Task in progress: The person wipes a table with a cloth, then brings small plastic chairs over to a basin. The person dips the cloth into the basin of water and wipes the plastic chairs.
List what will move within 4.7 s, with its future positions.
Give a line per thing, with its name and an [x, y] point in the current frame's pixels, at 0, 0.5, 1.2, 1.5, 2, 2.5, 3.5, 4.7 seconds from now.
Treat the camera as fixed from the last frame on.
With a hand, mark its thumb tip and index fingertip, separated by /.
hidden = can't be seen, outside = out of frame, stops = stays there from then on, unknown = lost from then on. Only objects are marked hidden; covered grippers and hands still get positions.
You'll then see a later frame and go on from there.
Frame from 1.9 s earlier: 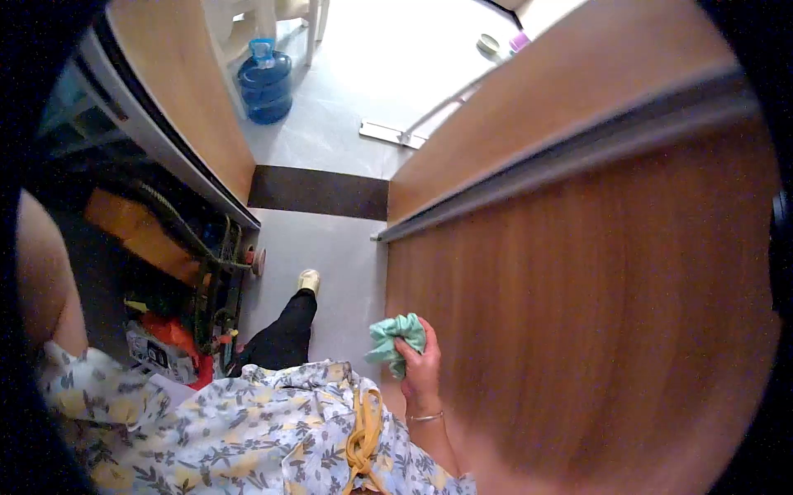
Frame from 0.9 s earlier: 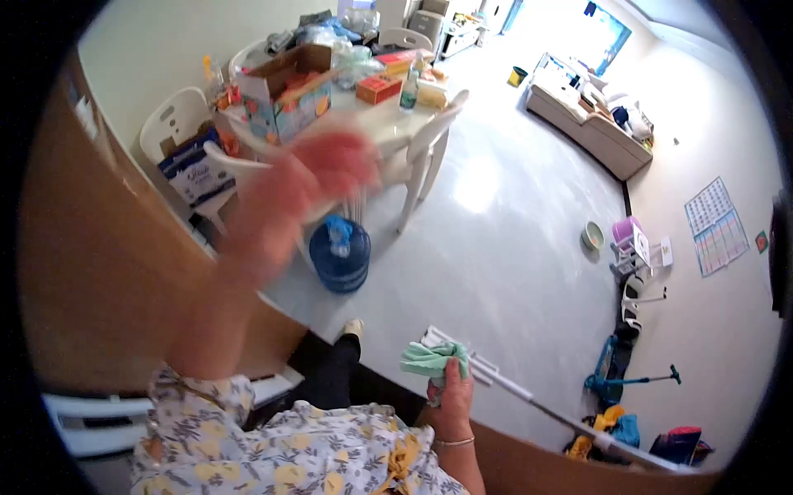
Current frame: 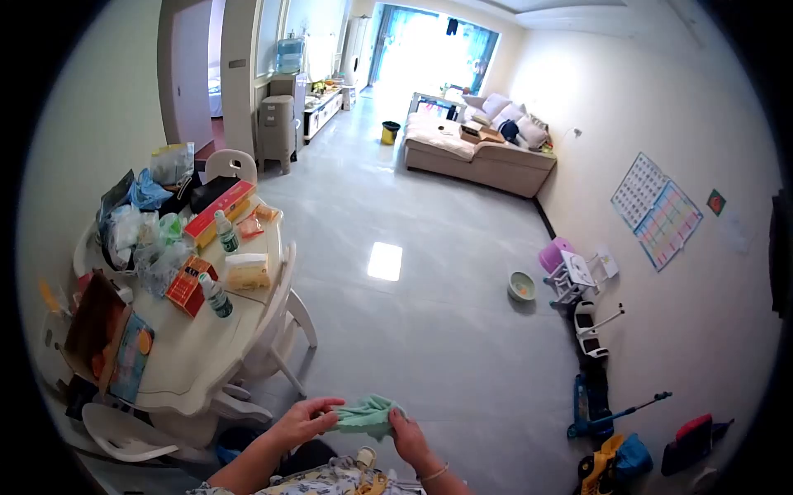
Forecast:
light green cloth: [368, 416] [389, 260] [394, 186] [379, 162] [387, 126] [358, 105] [347, 88] [365, 79]
left hand: [336, 418]/[341, 406] [361, 252]/[362, 254] [380, 177]/[378, 179] [371, 162]/[366, 159] [377, 120]/[380, 118] [346, 106]/[347, 105] [343, 87]/[344, 87] [359, 79]/[360, 79]
right hand: [388, 407]/[374, 406] [412, 259]/[403, 265] [411, 184]/[413, 192] [391, 157]/[388, 162] [401, 130]/[395, 133] [366, 103]/[363, 105] [351, 89]/[350, 88] [373, 80]/[373, 79]

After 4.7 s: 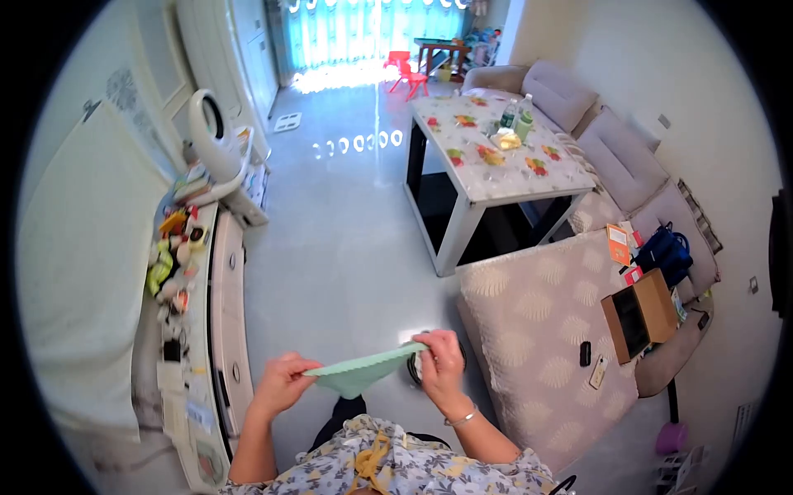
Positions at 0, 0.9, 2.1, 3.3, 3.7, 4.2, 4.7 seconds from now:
light green cloth: [362, 371] [465, 184] [469, 169] [432, 118] [429, 112] [432, 109] [439, 109]
left hand: [316, 376]/[319, 367] [444, 180]/[447, 183] [471, 175]/[473, 166] [433, 118]/[434, 113] [432, 111]/[434, 108] [433, 111]/[437, 107] [437, 112]/[443, 110]
right hand: [426, 350]/[418, 339] [510, 182]/[508, 176] [474, 170]/[476, 162] [436, 116]/[437, 112] [436, 111]/[438, 107] [437, 110]/[439, 106] [444, 111]/[449, 108]

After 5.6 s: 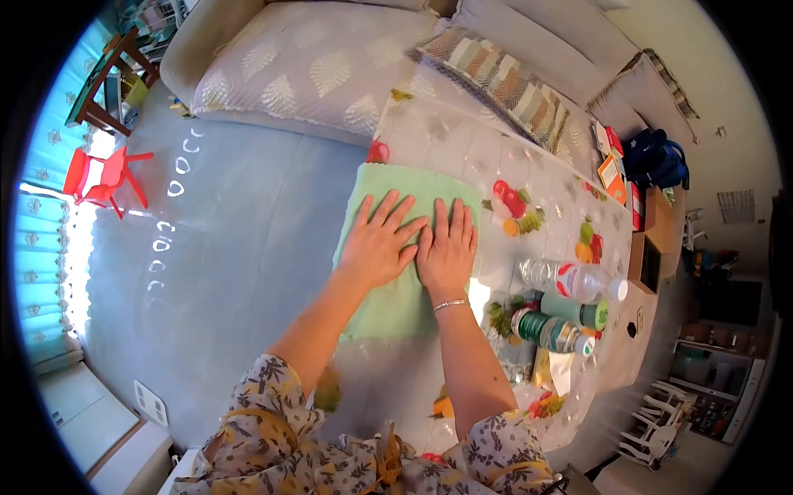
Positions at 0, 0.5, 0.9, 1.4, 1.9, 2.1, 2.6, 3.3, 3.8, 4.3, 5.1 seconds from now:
light green cloth: [406, 247] [431, 167] [432, 161] [431, 235] [416, 394] [415, 419] [458, 442] [547, 421] [586, 368] [607, 292] [607, 245]
left hand: [414, 247]/[425, 218] [440, 156]/[449, 136] [443, 147]/[452, 126] [439, 252]/[451, 223] [421, 418]/[434, 395] [416, 443]/[430, 423] [455, 465]/[470, 449] [551, 429]/[563, 413] [588, 369]/[598, 351] [611, 292]/[618, 275] [614, 236]/[619, 220]

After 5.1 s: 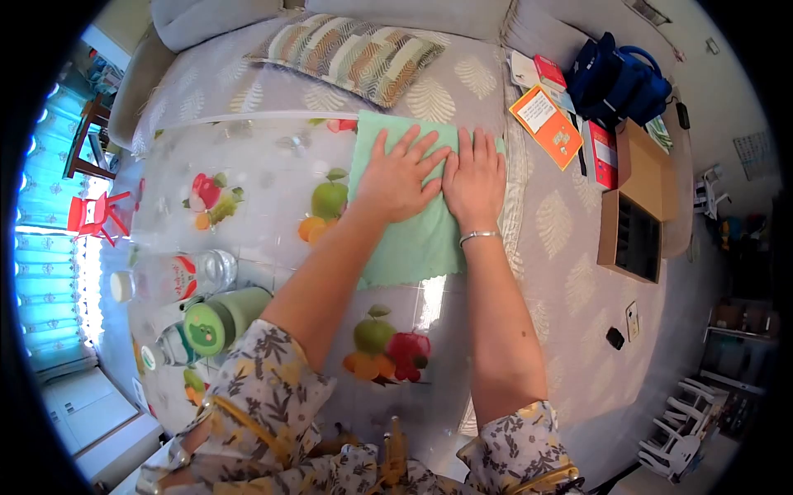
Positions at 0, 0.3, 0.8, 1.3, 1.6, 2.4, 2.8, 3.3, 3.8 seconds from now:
light green cloth: [424, 200] [397, 229] [374, 408] [303, 463] [234, 440] [152, 278] [142, 339] [216, 436] [326, 468]
left hand: [436, 181]/[446, 149] [404, 234]/[414, 199] [387, 428]/[388, 404] [320, 483]/[312, 466] [248, 450]/[233, 430] [145, 270]/[143, 249] [143, 348]/[135, 328] [230, 447]/[216, 429] [339, 482]/[339, 466]
right hand: [452, 155]/[465, 131] [421, 215]/[433, 182] [393, 415]/[395, 390] [317, 474]/[310, 456] [235, 442]/[223, 422] [149, 257]/[149, 234] [139, 335]/[134, 315] [222, 443]/[210, 425] [344, 478]/[346, 464]

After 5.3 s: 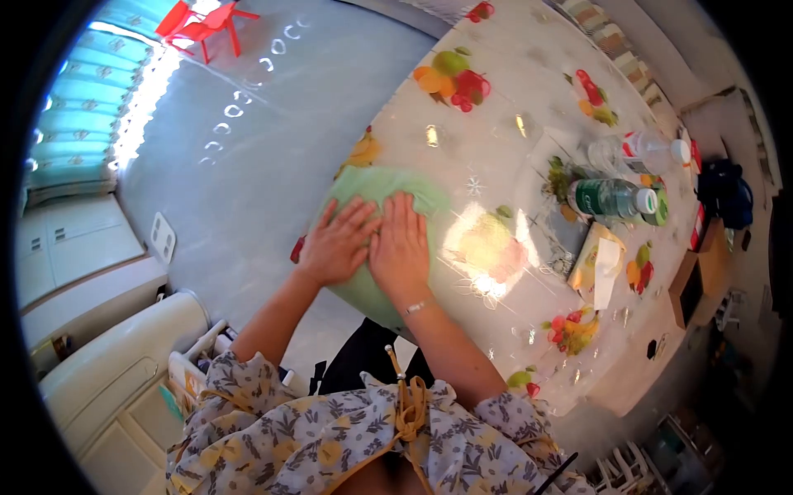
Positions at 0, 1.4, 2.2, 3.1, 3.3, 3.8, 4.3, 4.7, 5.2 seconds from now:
light green cloth: [378, 235] [536, 339] [552, 328] [538, 333] stops
yellow tissue pack: [598, 262] [598, 262] [467, 155] stops
water bottle with green label: [607, 198] [607, 198] [607, 198] [526, 84] [490, 80] [494, 71] stops
clear bottle with red label: [637, 152] [637, 152] [637, 152] [637, 152] [637, 152] [632, 149] [540, 43] stops
light green flask: [653, 205] [653, 205] [653, 205] [653, 205] [653, 205] [653, 205] [637, 204] [624, 204] [590, 167]
left hand: [367, 252]/[378, 223] [538, 361]/[557, 340] [520, 332]/[544, 321] [535, 359]/[552, 338] stops
right hand: [377, 234]/[393, 200] [601, 318]/[618, 306] [474, 172]/[514, 157] [546, 64]/[562, 48] [493, 46]/[514, 24] [652, 146]/[662, 132] [537, 23]/[557, 9] [630, 200]/[645, 151] [605, 169]/[617, 121]

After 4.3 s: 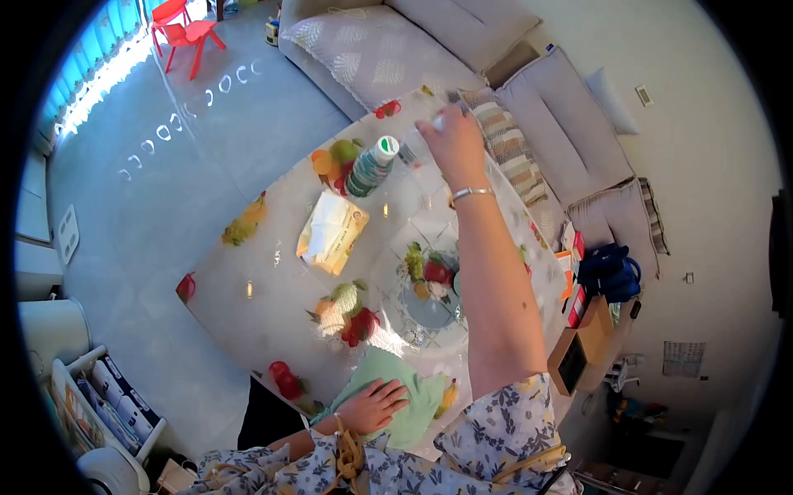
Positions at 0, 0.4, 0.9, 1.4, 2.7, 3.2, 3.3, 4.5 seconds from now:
light green cloth: [389, 396] [388, 396] [389, 397] [388, 398] [430, 314] [475, 234] [483, 220] [490, 318]
light green flask: [484, 283] [477, 283] [442, 251] [389, 199] [397, 198] stops
left hand: [392, 419]/[406, 401] [393, 419]/[407, 401] [391, 420]/[406, 400] [390, 419]/[404, 400] [430, 306]/[445, 290] [481, 223]/[493, 211] [491, 209]/[501, 198] [482, 331]/[496, 314]
right hand: [416, 128]/[439, 117] [478, 278]/[499, 237] [451, 251]/[470, 212] [375, 191]/[409, 164] [436, 308]/[454, 289] [486, 227]/[498, 214] [495, 213]/[506, 201] [484, 335]/[500, 322]

